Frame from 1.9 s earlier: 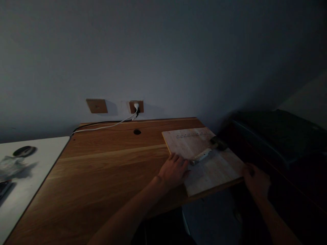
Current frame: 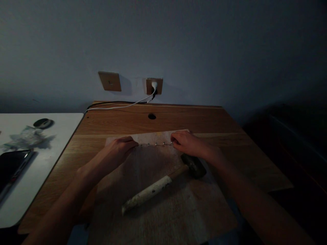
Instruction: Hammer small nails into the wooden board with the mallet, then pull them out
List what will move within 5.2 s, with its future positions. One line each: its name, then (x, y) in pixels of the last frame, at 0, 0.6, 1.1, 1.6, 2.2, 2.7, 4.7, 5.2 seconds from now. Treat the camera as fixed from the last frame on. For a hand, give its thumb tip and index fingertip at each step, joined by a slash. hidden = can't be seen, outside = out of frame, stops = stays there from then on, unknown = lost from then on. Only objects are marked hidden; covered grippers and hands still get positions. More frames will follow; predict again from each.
light wooden board: (159, 184) (159, 184) (159, 184) (159, 184) (159, 184) (159, 184) (144, 182) (112, 172)
left hand: (134, 148)/(138, 150) (133, 139)/(134, 142) (140, 148)/(141, 144) (145, 144)/(140, 148) (146, 144)/(145, 146) (151, 143)/(149, 145) outside/(113, 236) unknown
right hand: (173, 142)/(173, 145) (167, 145)/(167, 146) (173, 147)/(171, 149) (162, 142)/(165, 146) (155, 143)/(158, 146) (160, 150)/(156, 147) (194, 178)/(193, 167) (165, 183)/(162, 171)

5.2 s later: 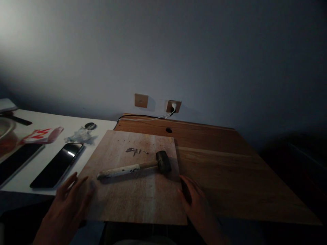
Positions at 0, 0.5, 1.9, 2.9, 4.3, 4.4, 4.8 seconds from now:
light wooden board: (136, 171) (146, 173) (175, 185) stops
black-headed mallet with white grip: (136, 167) (136, 167) (219, 203) (233, 203) (220, 176) (219, 177) (224, 177)
small metal nail: hidden hidden hidden (191, 150) (198, 152) stops
right hand: (181, 188)/(178, 178) (194, 184)/(192, 175) (217, 206)/(206, 203) (233, 202)/(225, 207) (218, 181)/(218, 169) (218, 182)/(217, 171) (221, 182)/(220, 171)

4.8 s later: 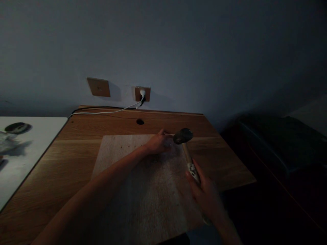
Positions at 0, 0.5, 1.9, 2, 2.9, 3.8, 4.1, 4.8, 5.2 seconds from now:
black-headed mallet with white grip: (191, 164) (192, 164) (190, 168) (190, 168) (190, 168) (177, 164) (184, 165) (187, 168) (186, 170)
left hand: (169, 148)/(172, 139) (169, 145)/(171, 143) (161, 159)/(161, 156) (158, 160)/(160, 157) (159, 144)/(164, 143) (159, 148)/(165, 136) (161, 144)/(162, 145) (158, 163)/(158, 160) (159, 161)/(159, 161)
right hand: (187, 170)/(187, 158) (189, 170)/(190, 159) (188, 174)/(188, 163) (188, 173)/(188, 163) (188, 174)/(187, 162) (177, 171)/(176, 156) (182, 171)/(182, 157) (184, 175)/(185, 162) (184, 176)/(184, 164)

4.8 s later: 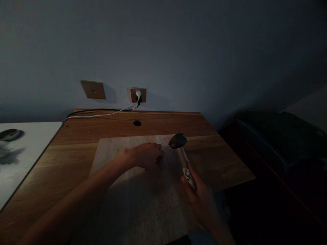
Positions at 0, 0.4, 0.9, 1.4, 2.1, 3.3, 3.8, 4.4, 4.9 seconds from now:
black-headed mallet with white grip: (185, 169) (185, 171) (185, 171) (186, 172) (187, 172) (174, 166) (175, 167) (183, 166) (183, 170)
left hand: (156, 165)/(156, 162) (158, 163)/(157, 163) (159, 171)/(159, 168) (153, 144)/(156, 142) (149, 145)/(153, 148) (154, 148)/(154, 145) (154, 146)/(154, 146) (154, 163)/(155, 159) (145, 143)/(149, 144)
right hand: (183, 176)/(184, 163) (183, 177)/(183, 164) (184, 178)/(184, 165) (184, 179)/(184, 165) (185, 179)/(184, 165) (172, 173)/(172, 156) (173, 174)/(174, 159) (180, 174)/(181, 160) (182, 177)/(181, 163)

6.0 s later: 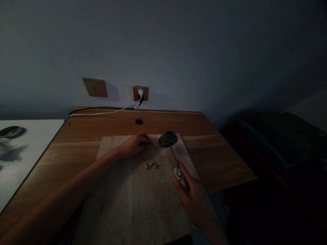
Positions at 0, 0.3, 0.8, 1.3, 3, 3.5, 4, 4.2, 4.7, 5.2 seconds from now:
black-headed mallet with white grip: (177, 169) (175, 169) (172, 167) (168, 165) (174, 167) (171, 169) (168, 167) (160, 165) (163, 167) (173, 170)
left hand: (149, 146)/(152, 146) (149, 145)/(148, 144) (148, 145)/(150, 145) (149, 148)/(149, 141) (137, 145)/(140, 146) (141, 147)/(142, 145) (139, 145)/(142, 146) (139, 152)/(143, 138) (138, 148)/(140, 143) (141, 150)/(144, 146)
right hand: (175, 177)/(175, 162) (173, 177)/(173, 162) (170, 175)/(171, 158) (166, 172)/(166, 156) (171, 174)/(173, 160) (169, 175)/(170, 160) (165, 175)/(166, 158) (159, 174)/(159, 157) (162, 175)/(160, 158) (172, 179)/(171, 164)

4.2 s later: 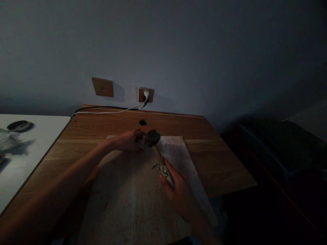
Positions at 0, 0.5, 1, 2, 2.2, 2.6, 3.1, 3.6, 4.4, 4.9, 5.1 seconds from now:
black-headed mallet with white grip: (163, 166) (167, 168) (176, 172) (175, 172) (172, 171) (166, 168) (159, 166) (161, 167) (181, 170) stops
left hand: (143, 152)/(147, 139) (142, 148)/(144, 144) (145, 151)/(148, 146) (137, 147)/(140, 147) (136, 146)/(140, 146) (136, 146)/(139, 147) (138, 151)/(141, 142) (137, 148)/(139, 144) (161, 158)/(161, 162) (131, 146)/(133, 145) (131, 146)/(133, 146)
right hand: (163, 175)/(163, 159) (165, 176)/(164, 159) (175, 180)/(174, 166) (172, 180)/(172, 164) (169, 179)/(170, 163) (163, 177)/(164, 160) (156, 174)/(157, 158) (159, 175)/(159, 159) (178, 176)/(179, 166) stops

